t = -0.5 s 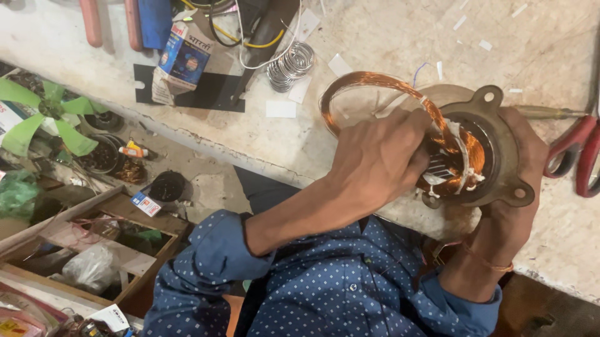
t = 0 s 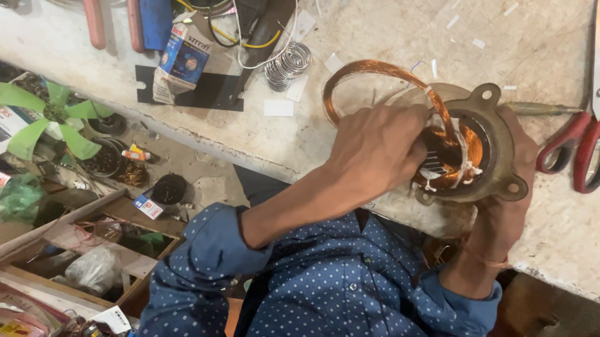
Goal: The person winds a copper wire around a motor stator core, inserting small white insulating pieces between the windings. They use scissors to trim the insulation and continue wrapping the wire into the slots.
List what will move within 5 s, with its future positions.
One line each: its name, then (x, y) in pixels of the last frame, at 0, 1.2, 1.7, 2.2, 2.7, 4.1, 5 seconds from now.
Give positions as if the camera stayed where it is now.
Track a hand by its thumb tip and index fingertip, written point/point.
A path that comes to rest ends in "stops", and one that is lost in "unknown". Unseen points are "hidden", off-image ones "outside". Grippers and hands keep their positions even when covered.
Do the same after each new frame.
motor stator with copper coil: (457, 148) (481, 160) (470, 155) (483, 169) stops
red-handled scissors: (586, 126) (586, 126) (586, 126) outside (599, 119) (569, 174) outside
small white insulating piece: (297, 89) (297, 89) hidden hidden hidden outside (502, 155)
left hand: (410, 140)/(409, 131) (422, 145)/(426, 127) (297, 101)/(285, 78) (300, 118)/(301, 95) (286, 100)/(282, 99) outside (498, 154)/(524, 140)
right hand: (500, 169)/(489, 117) (480, 166)/(499, 112) (509, 151)/(525, 127) (579, 145)/outside (557, 169)/outside (503, 235)/(513, 175) (561, 179)/outside

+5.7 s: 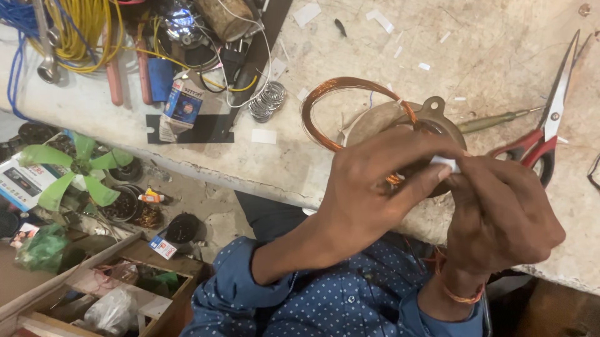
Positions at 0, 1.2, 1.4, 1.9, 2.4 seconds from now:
motor stator with copper coil: (412, 126) (419, 150) stops
left hand: (445, 171)/(450, 151) (384, 166)/(393, 146) (387, 169)/(394, 153) (386, 166)/(395, 159) (381, 163)/(390, 150)
right hand: (448, 168)/(466, 160) (433, 154)/(449, 137) (434, 156)/(450, 138) (434, 155)/(449, 137) (436, 151)/(448, 138)

